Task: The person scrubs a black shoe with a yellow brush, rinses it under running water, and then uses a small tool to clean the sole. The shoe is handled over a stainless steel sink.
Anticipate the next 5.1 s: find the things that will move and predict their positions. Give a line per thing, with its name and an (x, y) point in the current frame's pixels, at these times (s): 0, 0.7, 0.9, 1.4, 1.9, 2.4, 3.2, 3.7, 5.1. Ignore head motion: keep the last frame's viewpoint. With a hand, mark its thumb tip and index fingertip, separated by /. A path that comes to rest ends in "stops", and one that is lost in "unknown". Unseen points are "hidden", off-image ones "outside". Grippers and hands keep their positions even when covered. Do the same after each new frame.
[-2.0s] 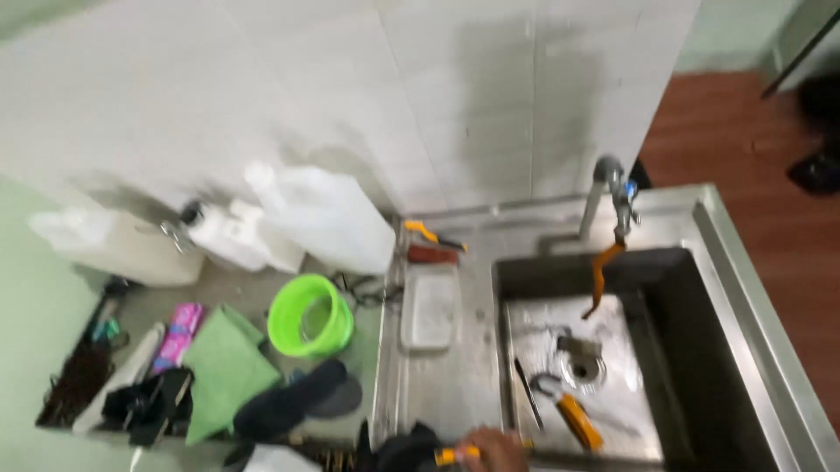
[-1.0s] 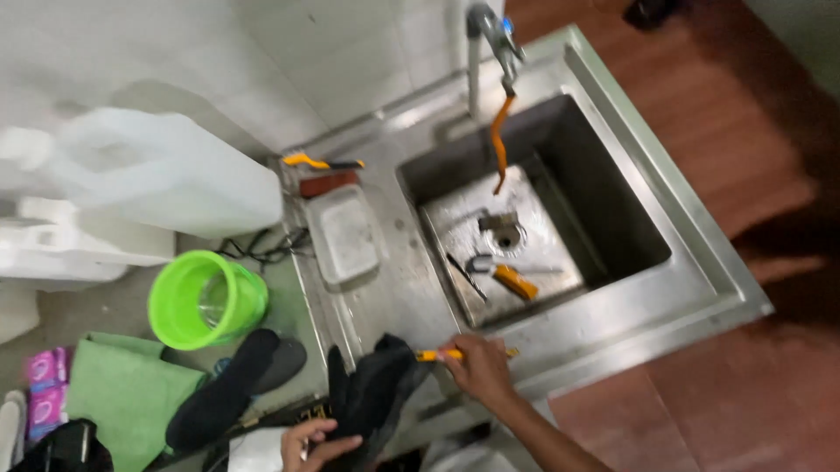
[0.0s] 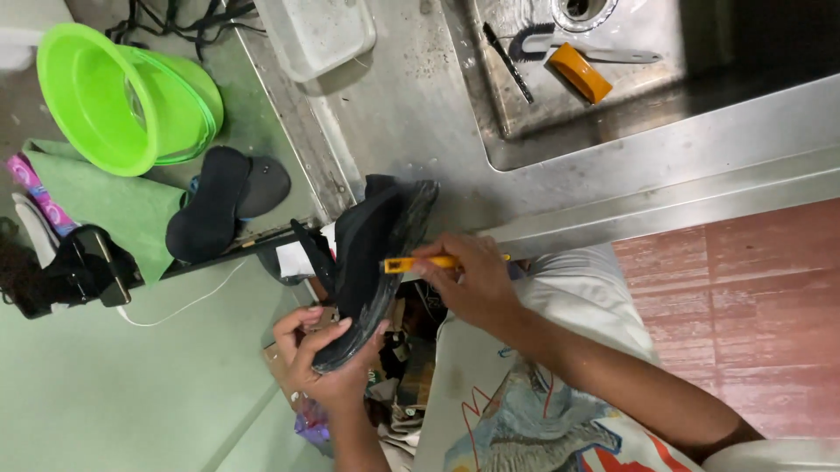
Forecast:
black shoe: (371, 269) (369, 264) (366, 260) (363, 263) (358, 267) (358, 264) (444, 211) (449, 63) (397, 59)
yellow brush with black grip: (433, 262) (438, 257) (420, 286) (451, 232) (435, 230) (486, 176) (614, 142) (650, 77) (683, 145)
left hand: (384, 319)/(350, 322) (369, 319)/(334, 323) (365, 319)/(331, 320) (363, 324)/(332, 324) (354, 326)/(328, 326) (353, 322)/(326, 318) (383, 314)/(337, 297) (453, 153)/(445, 114) (497, 74)/(442, 73)
right hand: (425, 252)/(427, 252) (417, 268)/(417, 265) (404, 290)/(404, 279) (426, 237)/(437, 232) (409, 241)/(420, 230) (451, 187)/(463, 186) (582, 177)/(613, 148) (596, 132)/(618, 82) (670, 152)/(647, 137)

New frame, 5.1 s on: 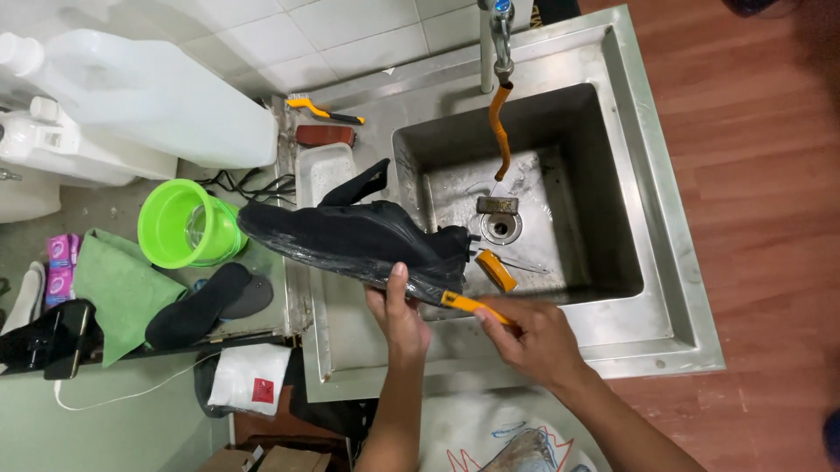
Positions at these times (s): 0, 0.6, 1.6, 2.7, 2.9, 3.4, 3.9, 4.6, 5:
black shoe: (361, 244) (365, 243) (377, 236) (410, 247) (442, 228) (471, 252) (463, 236) (464, 242) (464, 243)
yellow brush with black grip: (488, 312) (503, 295) (520, 326) (525, 327) (612, 266) (558, 237) stops
left hand: (403, 261)/(384, 254) (425, 257)/(393, 250) (377, 259)/(390, 227) (428, 272)/(428, 250) (444, 244)/(459, 224) (446, 258)/(476, 258) (447, 246)/(477, 245) (447, 248)/(477, 256) (447, 251)/(477, 259)
right hand: (482, 314)/(474, 305) (489, 307)/(479, 297) (518, 342)/(523, 308) (535, 333)/(522, 313) (607, 289)/(610, 273) (550, 249)/(559, 234) (513, 181)/(508, 169) (516, 186)/(513, 184) (517, 180)/(518, 179)

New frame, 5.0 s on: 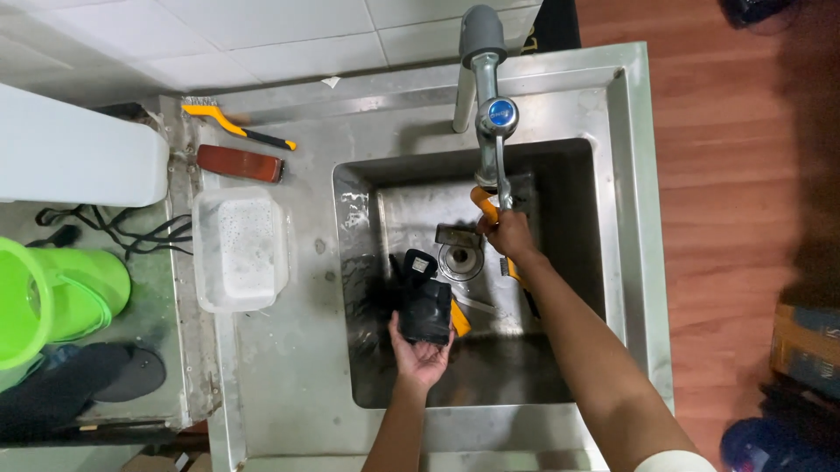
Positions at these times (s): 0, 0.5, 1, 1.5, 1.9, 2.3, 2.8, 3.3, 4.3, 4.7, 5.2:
black shoe: (417, 302) (420, 298) (433, 294) (438, 299) stops
orange faucet hose: (483, 203) (469, 199) (518, 279) (519, 320) (524, 320) (521, 324) (507, 323) (493, 327) (497, 318) (477, 315) (478, 322)
left hand: (397, 312)/(431, 319) (396, 312)/(431, 321) (411, 303)/(443, 313) (417, 300)/(449, 311) (416, 302)/(452, 310) (414, 303)/(451, 310) (413, 302)/(449, 308) (408, 305)/(446, 313) stops
right hand: (485, 227)/(486, 224) (465, 225)/(461, 226) (515, 335)/(510, 326) (498, 362)/(496, 358) (498, 355)/(493, 351) (493, 352)/(487, 348) (474, 350)/(474, 341) (461, 349)/(460, 341) (468, 344)/(469, 337) (457, 347)/(459, 340) (465, 359)/(467, 350)

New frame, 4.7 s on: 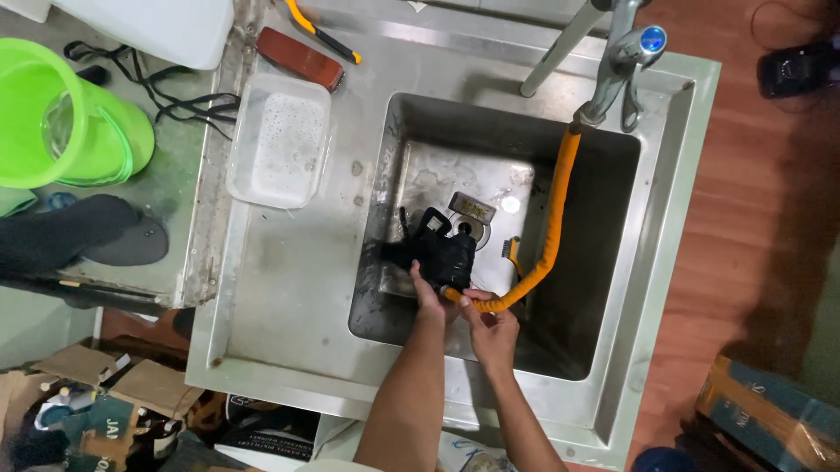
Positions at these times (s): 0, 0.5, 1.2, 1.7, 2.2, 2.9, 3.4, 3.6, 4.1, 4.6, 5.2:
black shoe: (438, 254) (441, 255) (439, 251) (440, 250) (405, 243) (288, 296) (262, 303) (250, 307) (216, 317) (185, 329) (192, 334)
yellow brush with black grip: (517, 264) (517, 264) (517, 264) (517, 264) (509, 259) (488, 225) (476, 207) (483, 199) (485, 212) (286, 193) (240, 250)
orange faucet hose: (553, 236) (550, 243) (551, 246) (544, 202) (525, 150) stops
left hand: (416, 250)/(449, 267) (419, 248)/(449, 267) (415, 259)/(449, 265) (435, 260)/(443, 263) (384, 328)/(338, 265) (278, 373)/(226, 308) unknown
right hand: (466, 296)/(469, 291) (470, 309)/(474, 301) (465, 319)/(468, 312) (502, 263)/(500, 256) (503, 264)/(516, 269) (491, 236)/(490, 227) (480, 219)/(481, 206) (480, 213)/(488, 199) (485, 223)/(488, 210) (345, 202)/(321, 167) (315, 247)/(309, 209)

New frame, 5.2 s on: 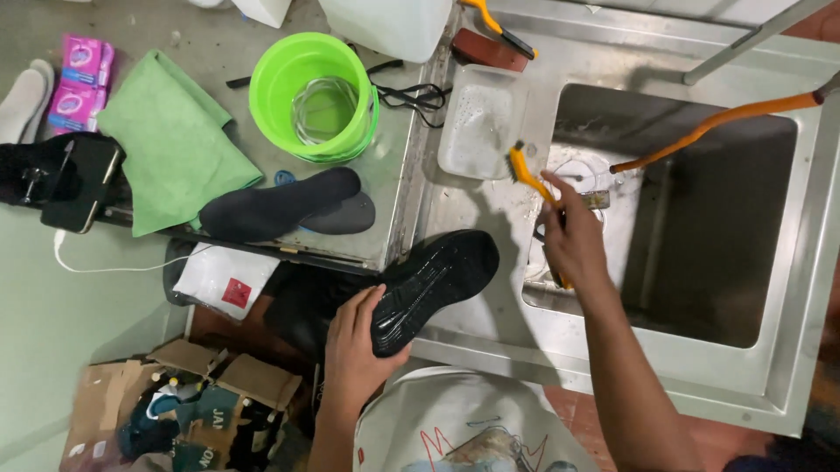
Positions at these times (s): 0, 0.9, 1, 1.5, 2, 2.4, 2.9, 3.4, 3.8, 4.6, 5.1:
black shoe: (430, 288) (451, 280) stops
yellow brush with black grip: (543, 194) (547, 274) (555, 273) (536, 268) (524, 269) (534, 253) (534, 258) (527, 266) (539, 260) (567, 286) (573, 302)
left hand: (407, 342)/(383, 288) (446, 316)/(444, 239) (446, 316)/(444, 239) stops
right hand: (551, 207)/(544, 174) (509, 292)/(502, 261) (512, 285)/(506, 258) (484, 261)/(483, 256) (477, 263)/(482, 263) (487, 247)/(488, 245) (487, 252)/(486, 248) (472, 259)/(474, 256) (490, 251)/(492, 247) (511, 269)/(510, 266) (510, 285)/(506, 281)

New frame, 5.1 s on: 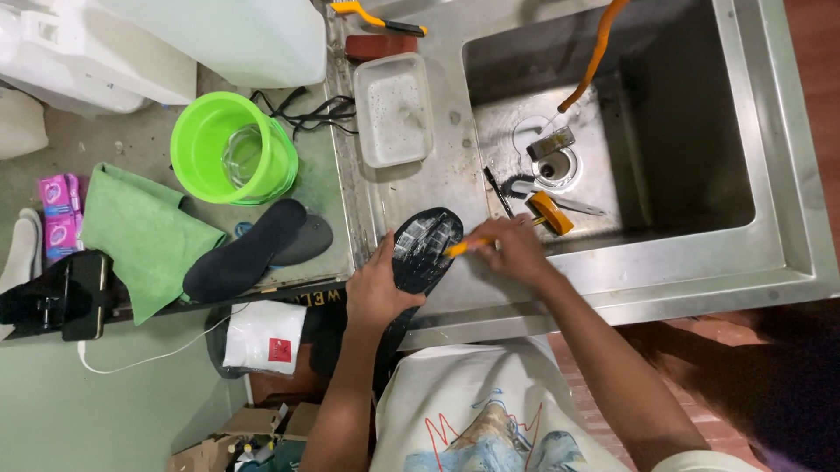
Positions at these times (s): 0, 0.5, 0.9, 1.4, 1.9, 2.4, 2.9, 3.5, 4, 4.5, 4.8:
yellow brush with black grip: (488, 239) (477, 237) (457, 244) (464, 234) (465, 234) (490, 219) (477, 219) (468, 239) (479, 238) (512, 242) (538, 281)
right hand: (475, 249)/(469, 246) (463, 248)/(460, 248) (440, 255)/(439, 252) (445, 243)/(448, 240) (443, 239)/(445, 239) (477, 225)/(473, 215) (457, 223)/(457, 216) (448, 245)/(446, 236) (463, 241)/(463, 234) (496, 247)/(496, 236) (524, 288)/(523, 281)

